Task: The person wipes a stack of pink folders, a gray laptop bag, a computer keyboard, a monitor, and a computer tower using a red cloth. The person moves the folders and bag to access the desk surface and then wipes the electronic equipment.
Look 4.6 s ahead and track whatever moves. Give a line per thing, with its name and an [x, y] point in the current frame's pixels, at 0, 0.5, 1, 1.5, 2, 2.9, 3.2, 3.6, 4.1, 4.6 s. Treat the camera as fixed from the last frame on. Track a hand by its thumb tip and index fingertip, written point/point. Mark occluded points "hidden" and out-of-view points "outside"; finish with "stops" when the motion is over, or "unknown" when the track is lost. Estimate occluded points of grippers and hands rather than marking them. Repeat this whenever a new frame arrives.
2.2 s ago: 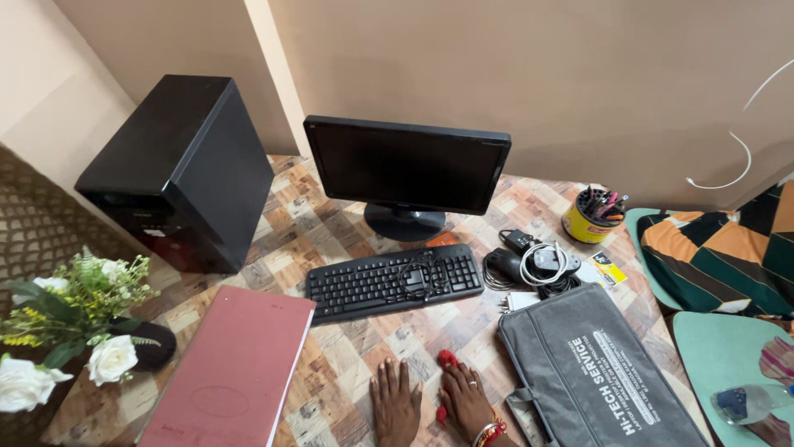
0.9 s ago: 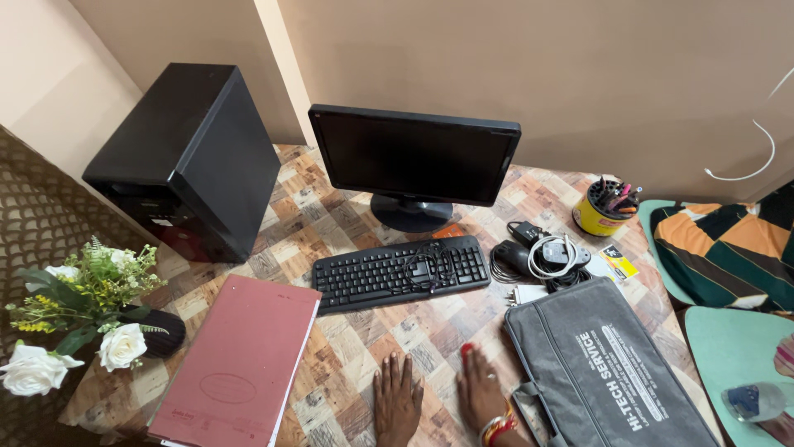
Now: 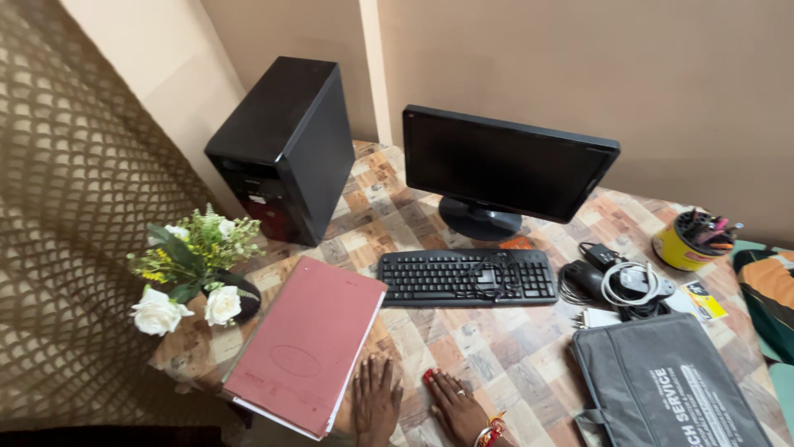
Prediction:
red cloth: [429, 376] [430, 336] [426, 351] [441, 376] [484, 375] [607, 363] [739, 409] [709, 416] [689, 432] [584, 350]
gray laptop bag: [670, 395] [670, 395] [670, 395] [670, 395] [670, 395] [668, 404] [670, 410] [640, 398] [611, 401] [600, 399]
left hand: [400, 386]/[387, 359] [392, 374]/[383, 347] [381, 384]/[369, 356] [428, 383]/[419, 355] [463, 390]/[456, 359] [564, 379]/[551, 342] [572, 384]/[559, 339] [562, 366]/[546, 330] [545, 360]/[531, 327] [463, 337]/[452, 308]
right hand: [433, 408]/[432, 376] [425, 360]/[432, 333] [429, 372]/[432, 347] [451, 400]/[448, 374] [490, 400]/[489, 377] [609, 388]/[616, 364] [728, 417]/[745, 398] [705, 414]/[714, 400] [675, 419]/[682, 412] [587, 368]/[592, 349]

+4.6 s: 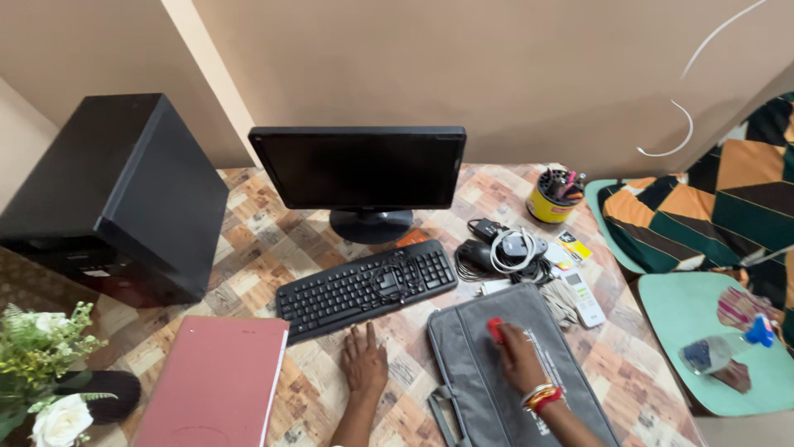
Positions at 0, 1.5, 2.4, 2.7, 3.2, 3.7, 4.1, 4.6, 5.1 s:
red cloth: [495, 329] [415, 270] [468, 320] [515, 342] [513, 350] [558, 352] [554, 342] [531, 346] [541, 347]
gray laptop bag: [515, 376] [518, 339] [527, 375] [518, 384] [511, 384] [514, 384] [517, 388] [518, 389] [526, 392]
black computer keyboard: [367, 289] [355, 261] stops
left hand: [385, 348]/[368, 322] [340, 304]/[330, 278] [463, 355]/[460, 327] [469, 359]/[466, 330] [485, 374]/[480, 344] [487, 380]/[480, 348] [500, 415]/[490, 380] [501, 373]/[502, 346] [494, 386]/[484, 351]
right hand: [502, 346]/[502, 326] [414, 294]/[411, 265] [478, 358]/[471, 318] [514, 373]/[520, 341] [521, 385]/[516, 353] [548, 373]/[556, 351] [550, 364]/[551, 340] [529, 374]/[532, 346] [530, 371]/[539, 348]

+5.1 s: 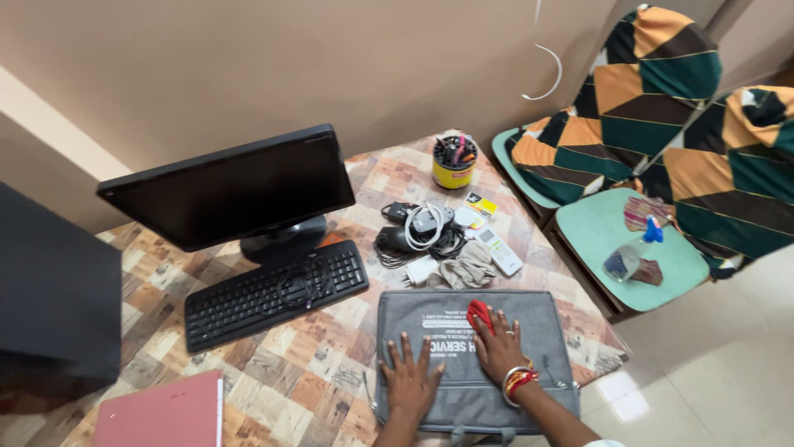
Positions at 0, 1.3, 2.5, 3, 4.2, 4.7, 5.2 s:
red cloth: [479, 313] [439, 306] [497, 325] [459, 338] [433, 305] [367, 347] [339, 374]
gray laptop bag: [475, 360] [480, 345] [480, 351] [483, 350] [483, 346] [467, 331] [467, 331]
left hand: [442, 367]/[426, 336] [440, 352]/[423, 324] [435, 352]/[423, 327] [456, 368]/[445, 339] [412, 362]/[400, 337] [356, 380]/[344, 358] [316, 401]/[299, 381]
right hand: [475, 338]/[478, 314] [445, 332]/[438, 310] [513, 359]/[504, 325] [475, 362]/[465, 335] [447, 328]/[436, 301] [361, 370]/[363, 338] [355, 385]/[342, 364]

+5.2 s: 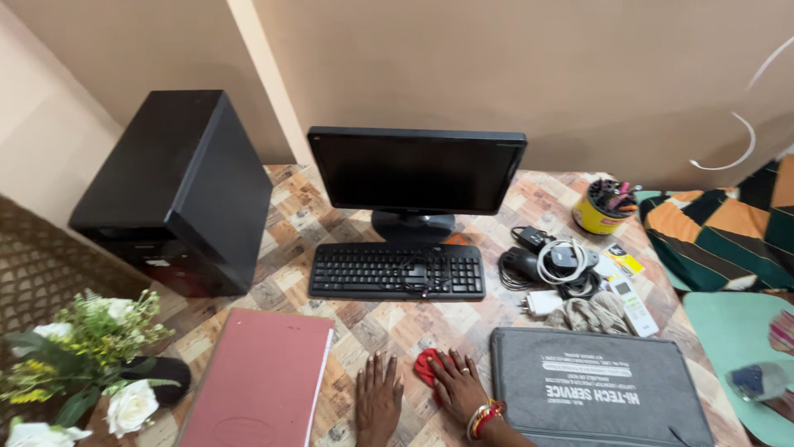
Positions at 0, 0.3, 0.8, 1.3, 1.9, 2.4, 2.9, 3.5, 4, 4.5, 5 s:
red cloth: [427, 365] [400, 371] [366, 370] [381, 322] [329, 318] [251, 374] [273, 336] [296, 295] [275, 340] [250, 395] outside
stack of pink folders: [259, 382] [259, 382] [259, 382] [264, 396] [257, 401] [272, 389] [277, 388] [279, 390] [289, 391] [296, 386] [294, 386]
left hand: [400, 381]/[391, 355] [391, 384]/[383, 357] [332, 391]/[309, 368] [299, 394]/[283, 375] [268, 402]/[251, 384] [254, 397]/[238, 381] [243, 408]/[226, 399] [244, 405]/[224, 399] [236, 408]/[222, 397] [217, 407]/[218, 392] [239, 420]/[222, 411]
right hand: [439, 382]/[432, 357] [415, 395]/[402, 371] [374, 395]/[373, 370] [376, 342]/[374, 317] [342, 332]/[328, 307] [280, 384]/[258, 369] [264, 385]/[248, 366] [307, 307]/[294, 286] [253, 408]/[236, 390] [269, 411]/[255, 387] outside

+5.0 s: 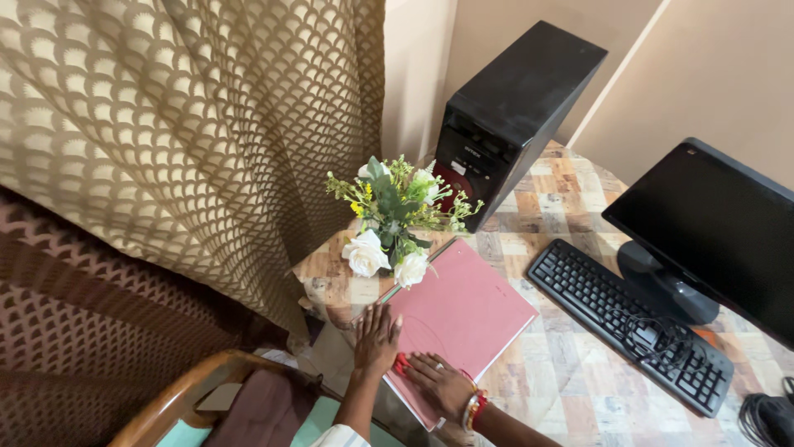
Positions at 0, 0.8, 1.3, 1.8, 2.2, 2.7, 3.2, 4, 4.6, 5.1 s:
red cloth: [402, 364] [473, 320] [584, 327] [587, 295] [578, 287] [580, 267] [592, 268] [595, 287] [661, 323] [626, 324]
black computer keyboard: [630, 325] [630, 325] [630, 325] [630, 325] [630, 325] [630, 325] [630, 325] [630, 325] [617, 315] [615, 318]
stack of pink folders: [444, 328] [441, 332] [454, 302] stops
left hand: [399, 322]/[386, 303] [458, 337]/[450, 312] [454, 339]/[449, 312] [525, 315]/[523, 289] [556, 308]/[552, 282] [552, 308]/[549, 280] [552, 306]/[548, 280] [533, 299]/[520, 273] [585, 339]/[586, 312] [600, 345]/[599, 318]
right hand: [421, 389]/[405, 365] [488, 351]/[477, 319] [582, 358]/[587, 326] [587, 317]/[593, 294] [579, 307]/[583, 286] [582, 289]/[587, 266] [595, 298]/[598, 268] [604, 317]/[599, 290] [660, 357]/[667, 325] [640, 364]/[635, 325]

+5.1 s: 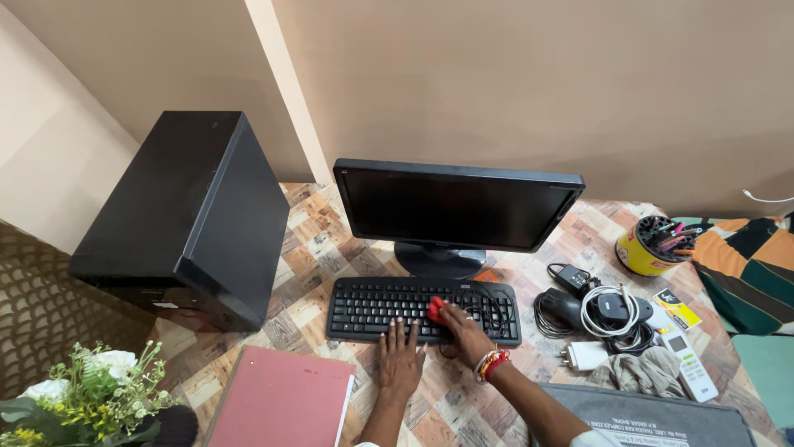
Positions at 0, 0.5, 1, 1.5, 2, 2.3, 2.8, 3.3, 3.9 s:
red cloth: [437, 309] [490, 234] [454, 171] [512, 167] [586, 184] [565, 218] [514, 184] [490, 197] [398, 197]
left hand: [425, 347]/[413, 321] [424, 323]/[413, 297] [426, 196]/[411, 164] [459, 198]/[447, 166] [473, 208]/[468, 164] [473, 208]/[469, 162] [470, 203]/[462, 163] [394, 184]/[378, 152] [373, 213]/[365, 177]
right hand: [465, 337]/[443, 306] [506, 263]/[499, 235] [478, 204]/[463, 171] [523, 212]/[522, 167] [577, 214]/[593, 179] [539, 238]/[565, 217] [488, 211]/[520, 183] [480, 231]/[495, 193] [397, 222]/[383, 192]

